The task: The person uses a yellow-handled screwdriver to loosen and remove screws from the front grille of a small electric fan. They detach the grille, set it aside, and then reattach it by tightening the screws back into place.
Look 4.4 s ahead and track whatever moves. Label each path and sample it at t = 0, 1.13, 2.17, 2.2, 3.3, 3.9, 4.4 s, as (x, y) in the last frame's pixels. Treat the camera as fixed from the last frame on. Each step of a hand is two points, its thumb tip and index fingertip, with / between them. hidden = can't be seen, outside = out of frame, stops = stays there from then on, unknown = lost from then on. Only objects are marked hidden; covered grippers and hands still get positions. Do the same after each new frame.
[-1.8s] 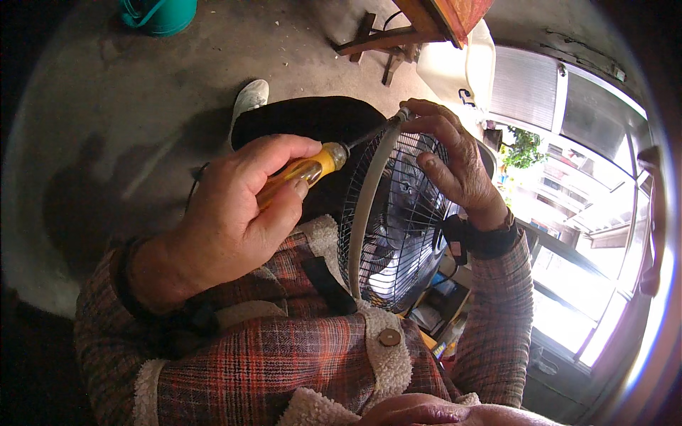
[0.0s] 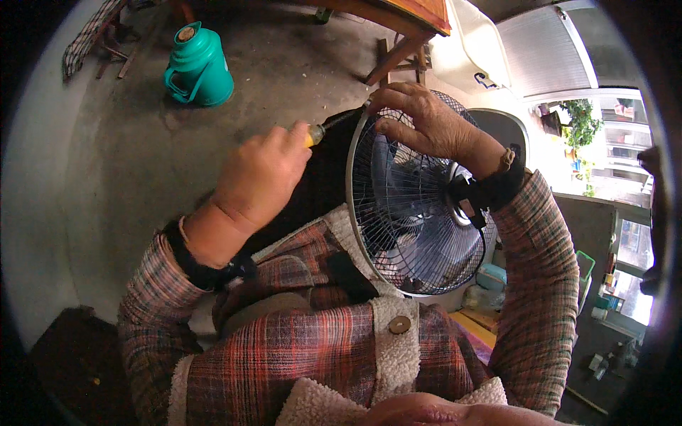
yellow-handled screwdriver: (314, 134) (320, 135) (307, 150) (309, 149) (311, 155) (314, 147) (316, 149)
small electric fan with wire grille: (421, 194) (423, 194) (422, 194) (422, 195) (421, 194) (413, 192) (406, 186)
left hand: (304, 152)/(306, 136) (293, 160)/(304, 130) (290, 168)/(295, 159) (291, 169)/(294, 154) (306, 161)/(310, 157) (303, 169)/(306, 135) (302, 171)/(304, 144)
right hand: (377, 127)/(371, 112) (370, 134)/(357, 109) (368, 133)/(358, 109) (369, 133)/(358, 109) (371, 138)/(361, 109) (385, 138)/(385, 107) (386, 138)/(387, 107)

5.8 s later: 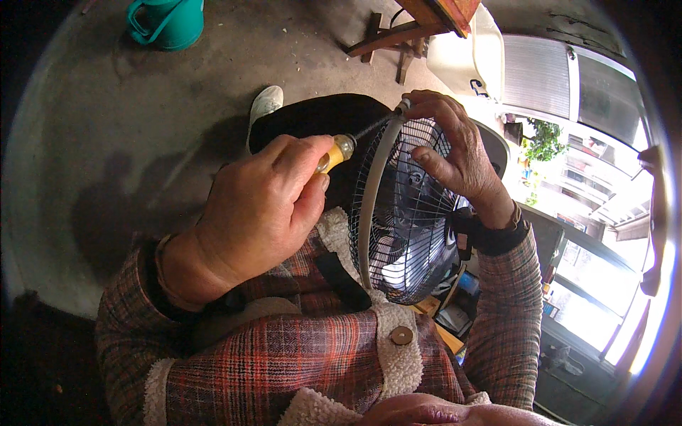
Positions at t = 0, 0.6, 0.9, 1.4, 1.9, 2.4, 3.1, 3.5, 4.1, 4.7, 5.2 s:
yellow-handled screwdriver: (337, 152) (343, 153) (341, 132) (323, 144) (321, 145) (328, 143) (339, 127) (324, 139) (322, 136) (317, 131) (330, 120)
small electric fan with wire grille: (410, 208) (408, 208) (415, 208) (421, 213) (425, 214) (428, 216) (427, 213) (426, 212) stops
left hand: (318, 176)/(330, 143) (327, 180)/(337, 149) (314, 156)/(326, 131) (314, 153)/(318, 146) (315, 142)/(308, 126) (316, 166)/(323, 126) (305, 142)/(325, 116) (314, 156)/(311, 150) (319, 147)/(312, 134) (315, 138)/(305, 125) (294, 134)/(314, 102)
right hand: (408, 155)/(413, 112) (407, 154)/(412, 111) (405, 148)/(408, 109) (401, 148)/(401, 112) (399, 146)/(401, 112) (404, 148)/(395, 107) (401, 149)/(393, 105) (399, 148)/(395, 99) (398, 150)/(393, 102) (400, 148)/(395, 103) (400, 147)/(398, 98)

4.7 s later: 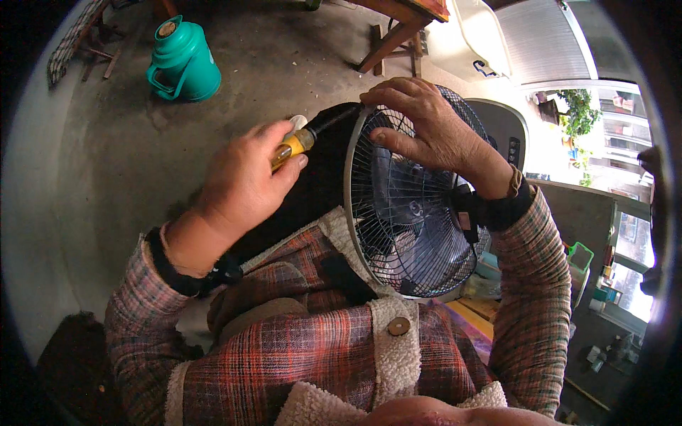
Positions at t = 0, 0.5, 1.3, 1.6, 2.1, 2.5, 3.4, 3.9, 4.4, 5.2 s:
yellow-handled screwdriver: (300, 142) (308, 130) (309, 136) (310, 141) (325, 128) (310, 140) (330, 78) (322, 73) (325, 74) (321, 64)
small electric fan with wire grille: (421, 192) (422, 190) (423, 187) (424, 187) (425, 187) (426, 184) (428, 180) stops
left hand: (297, 147)/(291, 139) (284, 148)/(290, 120) (295, 148)/(305, 123) (294, 136)/(301, 129) (302, 152)/(309, 119) (311, 156)/(300, 151) (365, 95)/(364, 87) (356, 89)/(352, 83) (351, 86)/(348, 81) (343, 73)/(340, 69)
right hand: (371, 138)/(367, 101) (373, 138)/(369, 96) (379, 133)/(379, 100) (381, 136)/(380, 100) (385, 136)/(380, 100) (387, 136)/(380, 99) (387, 137)/(383, 82) (502, 142)/(506, 112) (499, 201)/(491, 186) (496, 201)/(482, 183)

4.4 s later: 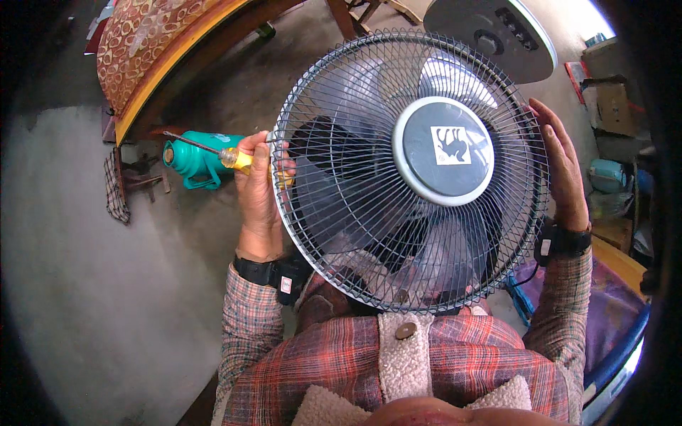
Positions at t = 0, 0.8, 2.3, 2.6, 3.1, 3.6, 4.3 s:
yellow-handled screwdriver: (231, 158) (227, 148) (227, 151) (219, 149) (233, 144) (242, 158) (238, 161)
small electric fan with wire grille: (413, 166) (412, 160) (421, 161) (416, 168) (411, 194) (416, 216) (408, 212)
left hand: (258, 145)/(263, 133) (248, 136)/(254, 124) (249, 138)/(259, 132) (242, 140)/(252, 130) (252, 144)/(263, 126) (255, 176)/(270, 157) (250, 164)/(270, 148)
right hand: (546, 122)/(529, 101) (544, 122)/(516, 105) (542, 140)/(522, 119) (543, 164)/(523, 137) (545, 207)/(528, 189) (544, 227)/(533, 198) (521, 257)/(530, 194)

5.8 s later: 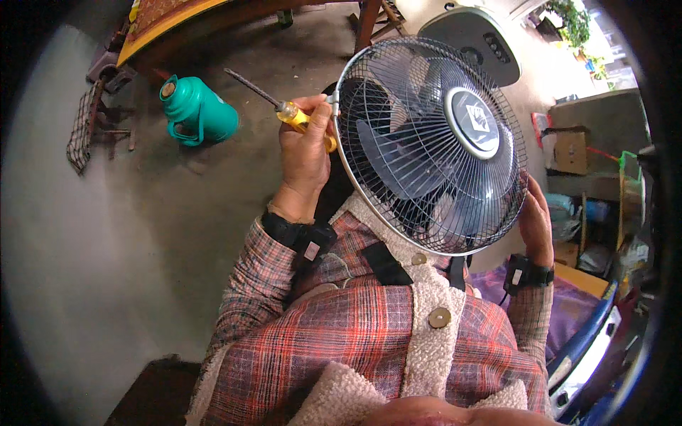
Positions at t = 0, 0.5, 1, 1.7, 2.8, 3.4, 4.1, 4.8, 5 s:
yellow-handled screwdriver: (288, 112) (299, 119) (296, 117) (298, 116) (323, 187) (326, 177) (328, 179) (321, 175) (322, 174)
small electric fan with wire grille: (432, 144) (435, 156) (427, 149) (424, 153) (433, 152) (442, 157) stops
left hand: (328, 106)/(324, 99) (337, 112)/(334, 108) (333, 115)/(332, 109) (330, 118)/(330, 109) (322, 208)/(325, 180) (324, 191)/(328, 184) (321, 193)/(334, 189) (310, 191)/(321, 176) (312, 189)/(323, 176)
right hand: (523, 188)/(523, 168) (386, 163)/(354, 92) (351, 143)/(337, 93) (345, 131)/(342, 100) (363, 108)/(353, 90) (364, 103)/(358, 86) (359, 100)/(354, 85) (361, 96)/(353, 80) (361, 95)/(354, 80)

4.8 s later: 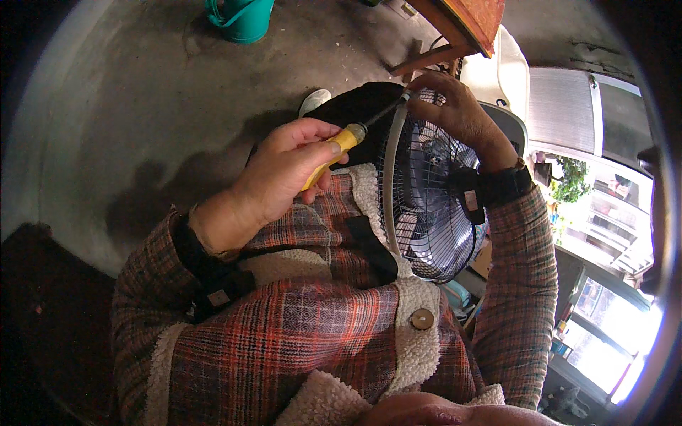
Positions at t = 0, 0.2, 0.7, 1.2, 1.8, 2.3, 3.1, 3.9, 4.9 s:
yellow-handled screwdriver: (350, 136) (352, 136) (364, 128) (346, 132) (336, 132) (339, 128) (340, 138) (348, 133) (330, 129)
left hand: (337, 142)/(341, 137) (341, 141)/(345, 139) (352, 144)/(357, 127) (350, 131)/(346, 135) (341, 145)/(331, 154) (320, 146)/(329, 111) (319, 156)/(331, 136) (330, 152)/(335, 135) (314, 133)/(324, 122)
right hand: (412, 108)/(410, 93) (412, 107)/(410, 93) (419, 110)/(417, 96) (406, 106)/(403, 89) (398, 106)/(394, 91) (401, 107)/(395, 90) (412, 112)/(407, 96) (411, 112)/(406, 95) (394, 106)/(389, 91)

